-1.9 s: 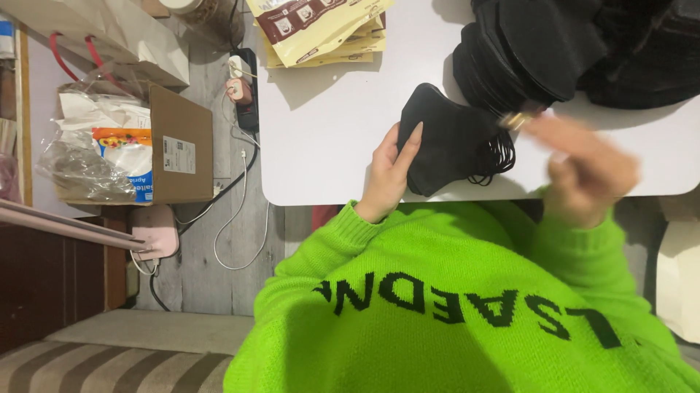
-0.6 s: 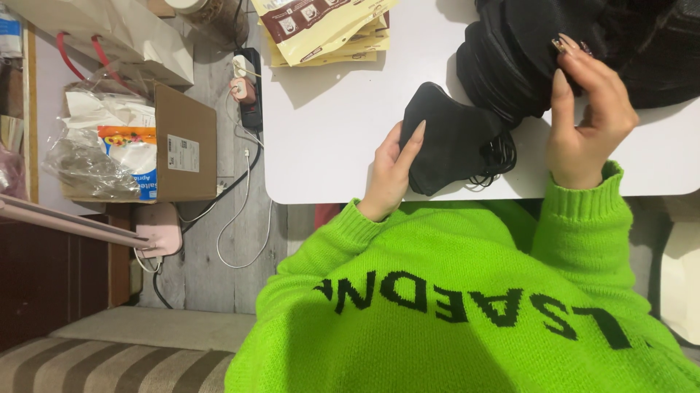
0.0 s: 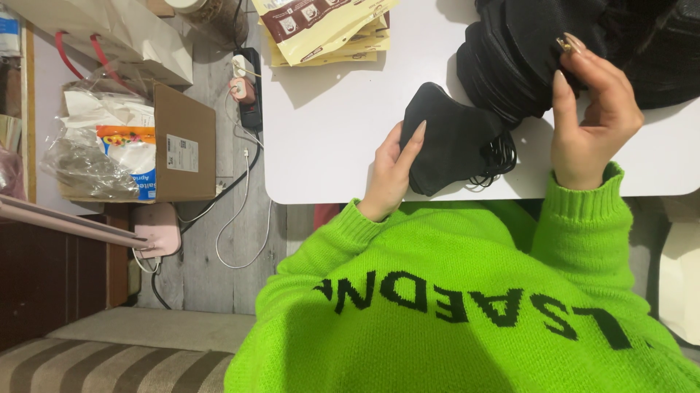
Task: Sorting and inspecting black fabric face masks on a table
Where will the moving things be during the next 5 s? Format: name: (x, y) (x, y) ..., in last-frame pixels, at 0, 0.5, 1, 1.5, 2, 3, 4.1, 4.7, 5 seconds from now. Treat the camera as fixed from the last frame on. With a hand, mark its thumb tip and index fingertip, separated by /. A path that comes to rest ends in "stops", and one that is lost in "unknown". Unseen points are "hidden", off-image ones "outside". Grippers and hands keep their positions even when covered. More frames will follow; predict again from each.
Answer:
stack of black face masks: (451, 139) (451, 139) (450, 139) (449, 139) (450, 139) (440, 134) (450, 132) (441, 130) (432, 128)
black fabric face mask: (544, 38) (544, 38) (544, 38) (553, 33) (570, 36) (459, 121) (452, 128) hidden hidden
left hand: (421, 133)/(430, 119) (421, 132)/(431, 119) (421, 132)/(431, 120) (421, 132)/(432, 121) (421, 133)/(431, 119) (392, 133)/(400, 114) (392, 136)/(399, 113) (405, 128)/(410, 105) (389, 129)/(395, 111)
right hand: (561, 70)/(573, 56) (558, 73)/(573, 55) (558, 74)/(576, 55) (569, 74)/(585, 54) (581, 60)/(599, 48) (451, 165)/(431, 157) (434, 184)/(413, 161) (434, 179)/(432, 156) (445, 178)/(446, 153)

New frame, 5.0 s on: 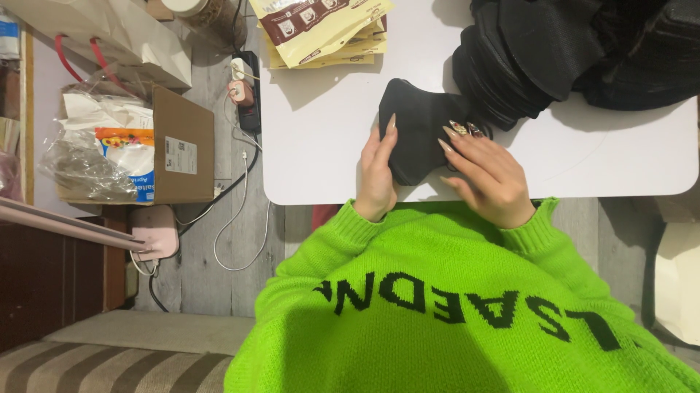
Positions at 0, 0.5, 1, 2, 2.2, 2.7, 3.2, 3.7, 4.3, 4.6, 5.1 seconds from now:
black fabric face mask: (545, 44) (545, 44) (545, 44) (548, 32) (553, 31) (566, 24) (588, 28) (651, 49) (449, 127) stops
left hand: (386, 131)/(393, 113) (400, 133)/(396, 111) (401, 133)/(397, 113) (401, 133)/(402, 110) (401, 132)/(401, 111) (402, 132)/(402, 111) (402, 132)/(401, 111) (402, 132)/(401, 111) (400, 131)/(405, 109) (395, 129)/(399, 107) (385, 136)/(392, 116)
right hand: (442, 178)/(443, 153) (632, 105)/(643, 90) (556, 67)/(577, 45) (572, 57)/(580, 36) (568, 55)/(578, 34) (573, 55)/(581, 47) (585, 51)/(598, 51) (624, 99)/(648, 66) (455, 165)/(429, 152) (452, 166)/(426, 153) (442, 165)/(417, 150)

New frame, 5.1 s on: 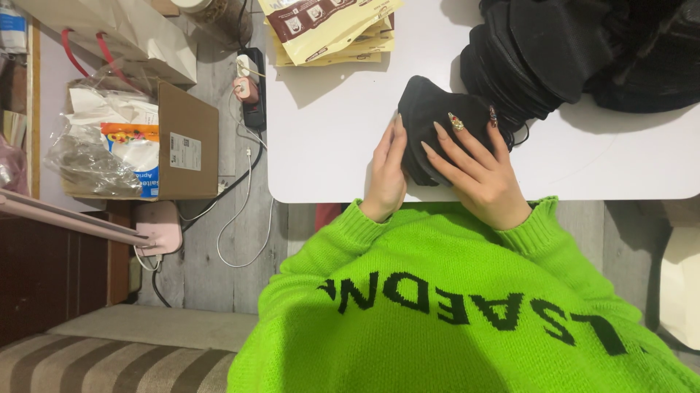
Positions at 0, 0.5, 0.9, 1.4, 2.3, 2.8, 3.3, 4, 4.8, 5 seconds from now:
left hand: (391, 134)/(398, 115) (398, 136)/(401, 115) (405, 130)/(411, 107) (389, 131)/(398, 112) (386, 128)/(391, 111) (401, 131)/(402, 110) (403, 130)/(406, 108) stops
right hand: (449, 164)/(423, 150) (438, 169)/(418, 150) (441, 170)/(423, 150) (468, 148)/(458, 146) (628, 101)/(660, 83) (552, 71)/(568, 52) (556, 71)/(560, 56) (584, 61)/(589, 46) (584, 69)/(593, 51) (562, 76)/(589, 50)

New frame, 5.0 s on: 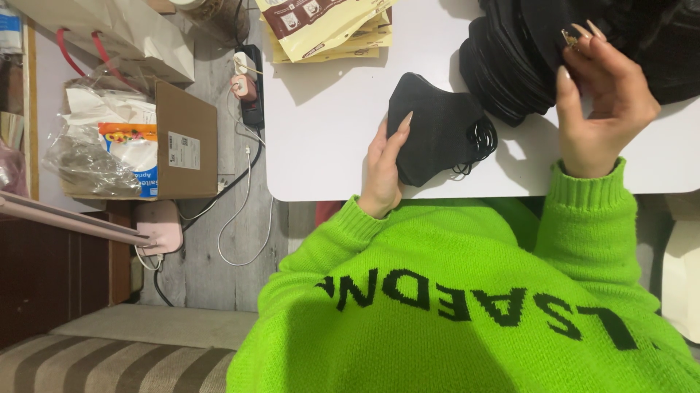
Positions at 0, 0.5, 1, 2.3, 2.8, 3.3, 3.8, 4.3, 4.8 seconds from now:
stack of black face masks: (436, 128) (436, 128) (436, 127) (436, 128) (437, 126) (426, 123) (432, 122) (436, 127) (457, 157)
black fabric face mask: (560, 35) (562, 35) (569, 31) (562, 150) (532, 189) (481, 134) (439, 118) hidden hidden
left hand: (404, 127)/(407, 104) (404, 127)/(407, 103) (404, 127)/(406, 105) (390, 127)/(400, 108) (391, 126)/(401, 107) (394, 129)/(392, 108) (389, 128)/(395, 106) (423, 144)/(406, 113) (440, 170)/(450, 141)
right hand: (564, 69)/(592, 42) (553, 73)/(591, 43) (577, 66)/(597, 39) (547, 212)/(561, 149) (579, 205)/(577, 188) (489, 174)/(483, 173) (438, 170)/(423, 161) (430, 200)/(424, 181) (464, 163)/(488, 127)

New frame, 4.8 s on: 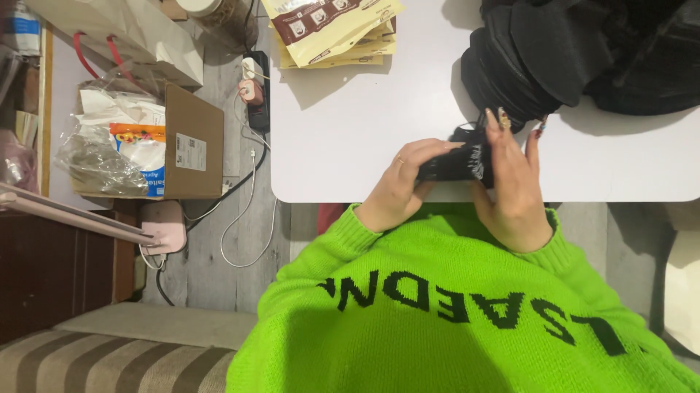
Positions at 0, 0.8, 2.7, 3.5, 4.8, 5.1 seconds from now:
stack of black face masks: (457, 160) (450, 142) (446, 132) (446, 128) (444, 153) (444, 152)
black fabric face mask: (556, 49) (556, 49) (447, 126) (446, 125) hidden hidden
left hand: (441, 173)/(451, 144) (427, 142)/(422, 123) (392, 135)/(399, 117) (395, 137)/(394, 114) (436, 152)/(433, 119) (436, 153)/(430, 118)
right hand: (465, 167)/(487, 131) (586, 95)/(627, 61) (451, 163)/(440, 149) (427, 176)/(419, 161) (440, 202)/(455, 115) (440, 207)/(457, 113)

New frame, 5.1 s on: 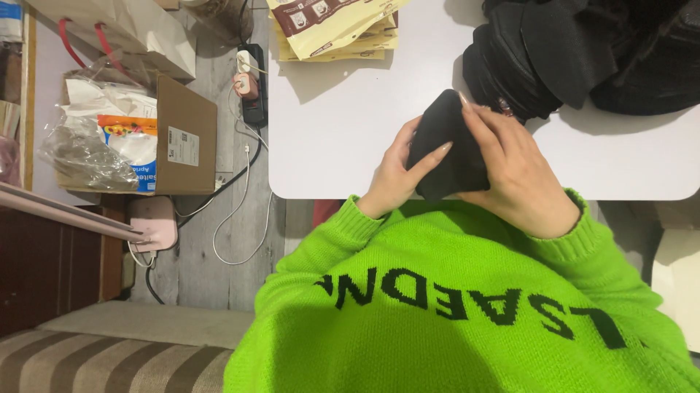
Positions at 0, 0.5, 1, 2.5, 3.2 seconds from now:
stack of black face masks: (451, 147) (451, 135) (452, 136) (474, 147) (475, 151)
left hand: (443, 149)/(436, 113) (427, 135)/(420, 108) (429, 134)/(423, 110) (452, 172)/(461, 142) (454, 173)/(464, 142)
right hand: (445, 203)/(467, 107) (583, 78)/(594, 56) (574, 78)/(583, 54) (477, 164)/(503, 127) (478, 164)/(503, 131)

